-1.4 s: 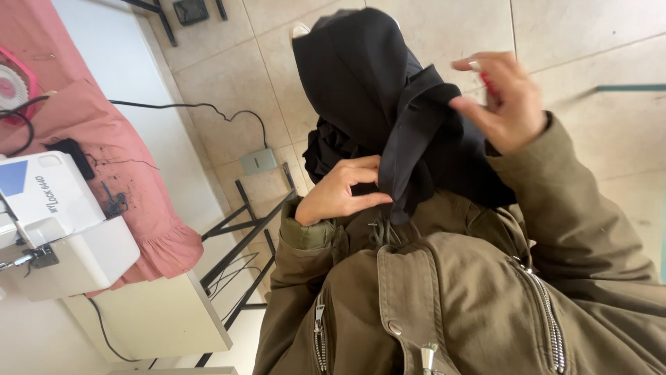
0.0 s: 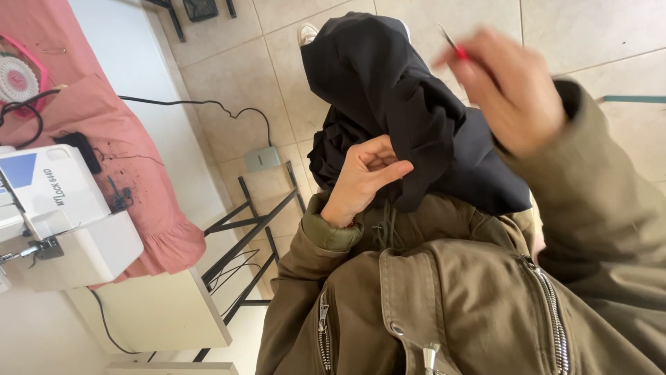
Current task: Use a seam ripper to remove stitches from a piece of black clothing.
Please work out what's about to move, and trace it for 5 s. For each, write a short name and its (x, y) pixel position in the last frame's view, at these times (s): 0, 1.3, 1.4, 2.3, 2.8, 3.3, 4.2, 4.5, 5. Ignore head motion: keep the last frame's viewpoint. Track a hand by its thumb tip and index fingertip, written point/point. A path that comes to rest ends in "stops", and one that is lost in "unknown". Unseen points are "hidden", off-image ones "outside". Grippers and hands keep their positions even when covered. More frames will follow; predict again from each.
red-handled seam ripper: (459, 52) (449, 190) (451, 189) (448, 181) (449, 179) (446, 179) (446, 181) (446, 182) (447, 187)
black garment: (401, 117) (414, 118) (414, 118) (419, 116) stops
left hand: (407, 166)/(414, 151) (415, 170)/(419, 136) (414, 169)/(418, 134) (432, 174)/(433, 153) (435, 180)/(437, 156) (431, 175)/(431, 165) (431, 167)/(433, 164) stops
right hand: (459, 68)/(440, 69) (459, 195)/(451, 210) (463, 192)/(455, 209) (456, 189)/(444, 204) (460, 185)/(448, 203) (454, 184)/(443, 197) (454, 187)/(442, 198) (457, 185)/(445, 200) (454, 194)/(444, 205)

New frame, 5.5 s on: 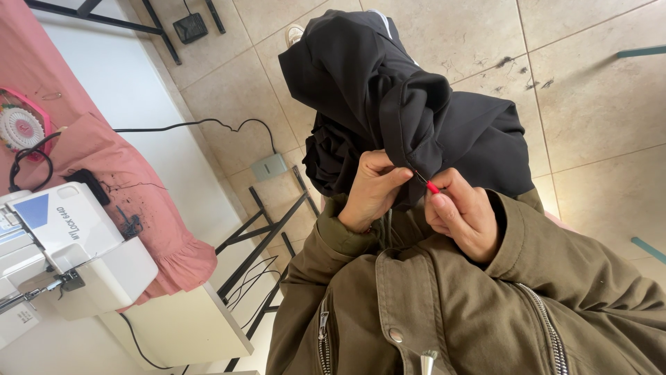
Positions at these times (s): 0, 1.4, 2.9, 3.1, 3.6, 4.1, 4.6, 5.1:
red-handled seam ripper: (432, 187) (433, 193) (439, 190) (445, 184) (439, 186) (439, 184) (443, 157) (444, 159)
left hand: (409, 171)/(416, 162) (415, 179)/(414, 179) (412, 175)/(413, 171) (412, 177)/(412, 166) (416, 179)/(413, 168) (417, 179)/(417, 166) (408, 167)/(404, 166) (409, 157)/(406, 151)
right hand: (435, 197)/(431, 199) (445, 197)/(436, 210) (453, 193)/(447, 209) (460, 189)/(451, 202) (452, 192)/(446, 202) (450, 190)/(446, 195) (413, 180)/(424, 159) (427, 158)/(435, 159)

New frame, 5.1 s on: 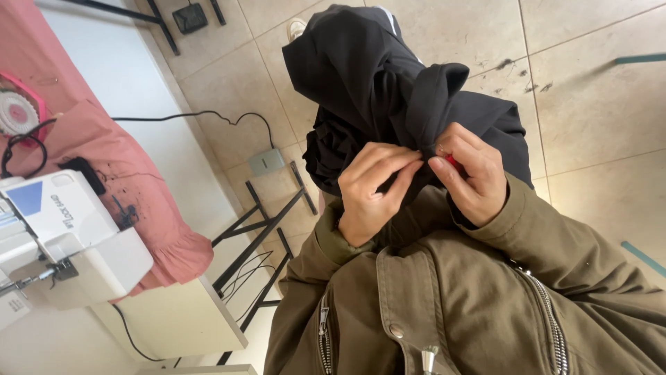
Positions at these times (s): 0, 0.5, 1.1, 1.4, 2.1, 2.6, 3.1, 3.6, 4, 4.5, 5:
red-handled seam ripper: (451, 160) (458, 159) (437, 188) (435, 185) (437, 184) (440, 181) (442, 190) stops
left hand: (416, 157)/(415, 151) (422, 168)/(414, 159) (422, 163)/(418, 156) (421, 164)/(419, 157) (423, 166)/(420, 158) (427, 169)/(429, 162) (424, 167)/(423, 162) (425, 167)/(426, 161) (422, 166)/(422, 161) (423, 168)/(424, 162) (412, 169)/(410, 166)
right hand: (434, 159)/(441, 161) (444, 158)/(452, 164) (441, 195)/(427, 213) (441, 192)/(426, 214) (442, 191)/(429, 214) (447, 184)/(436, 214) (450, 194)/(444, 224) (451, 190)/(442, 222) (451, 192)/(445, 222) (450, 189)/(446, 220) (451, 191)/(438, 211)

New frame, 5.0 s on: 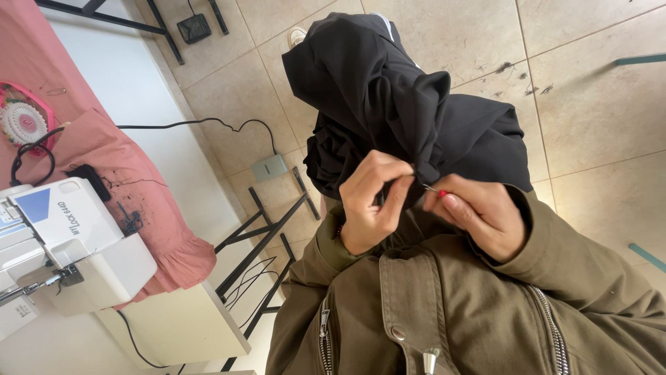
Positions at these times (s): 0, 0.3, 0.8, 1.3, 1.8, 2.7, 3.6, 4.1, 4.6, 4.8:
red-handled seam ripper: (440, 193) (458, 165) (462, 170) (465, 168) (443, 189) (444, 194) (451, 187) (488, 156) (474, 171) (472, 176)
left hand: (409, 172)/(407, 169) (423, 176)/(421, 171) (412, 169)/(412, 164) (416, 165)/(412, 158) (424, 167)/(421, 160) (427, 168)/(425, 160) (434, 180)/(437, 164) (426, 171)/(422, 167) (425, 171)/(422, 166) (424, 169)/(417, 165)
right hand: (449, 193)/(437, 213) (424, 194)/(446, 161) (442, 170)/(448, 160) (465, 181)/(460, 165) (441, 197)/(435, 206) (434, 204)/(436, 198) (444, 197)/(444, 192) (474, 167)/(473, 160) (438, 168)/(447, 162) (441, 170)/(447, 165)

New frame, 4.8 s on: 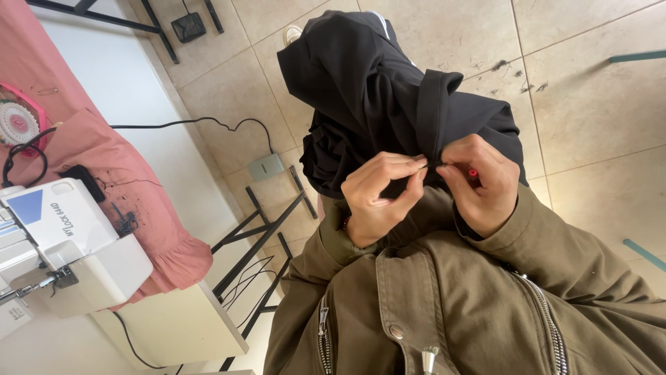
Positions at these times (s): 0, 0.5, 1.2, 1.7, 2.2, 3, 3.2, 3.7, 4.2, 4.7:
red-handled seam ripper: (472, 173) (466, 191) (442, 189) (446, 182) (465, 167) (472, 181) (444, 192) (442, 190) (450, 180) (462, 171)
left hand: (424, 165)/(416, 162) (427, 166)/(422, 162) (430, 169)/(424, 163) (434, 177)/(434, 166) (433, 175)/(433, 167) (427, 168)/(422, 164) (430, 170)/(425, 165) (429, 171)/(424, 166) (439, 182)/(439, 172) (432, 172)/(426, 167)
right hand: (440, 167)/(447, 162) (479, 184)/(457, 189) (439, 197)/(429, 209) (446, 189)/(440, 208) (440, 184)/(451, 167) (480, 179)/(462, 193) (444, 197)/(438, 220) (445, 193)/(437, 216) (458, 182)/(447, 206) (444, 173)/(449, 170)

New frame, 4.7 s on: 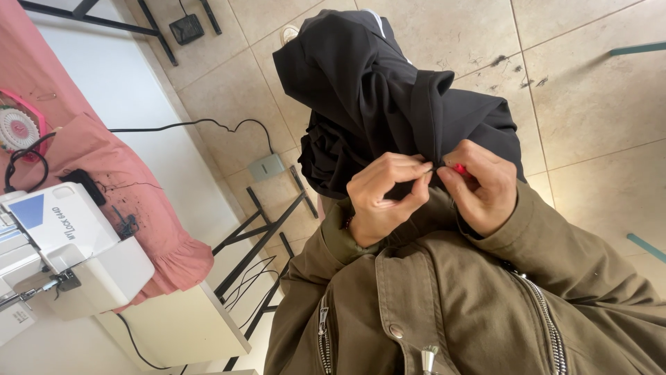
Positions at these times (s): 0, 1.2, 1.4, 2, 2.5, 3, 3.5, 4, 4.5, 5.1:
red-handled seam ripper: (460, 169) (445, 187) (444, 186) (441, 186) (440, 186) (441, 185) (448, 183) (461, 165) (461, 165) (437, 184)
right hand: (442, 171)/(447, 168) (448, 192)/(434, 214) (447, 191)/(432, 209) (441, 192)/(428, 198) (441, 193)/(426, 200) (440, 192)/(427, 200) (449, 185)/(442, 202) (444, 166)/(446, 163) (445, 164)/(445, 165) (441, 189)/(433, 210)

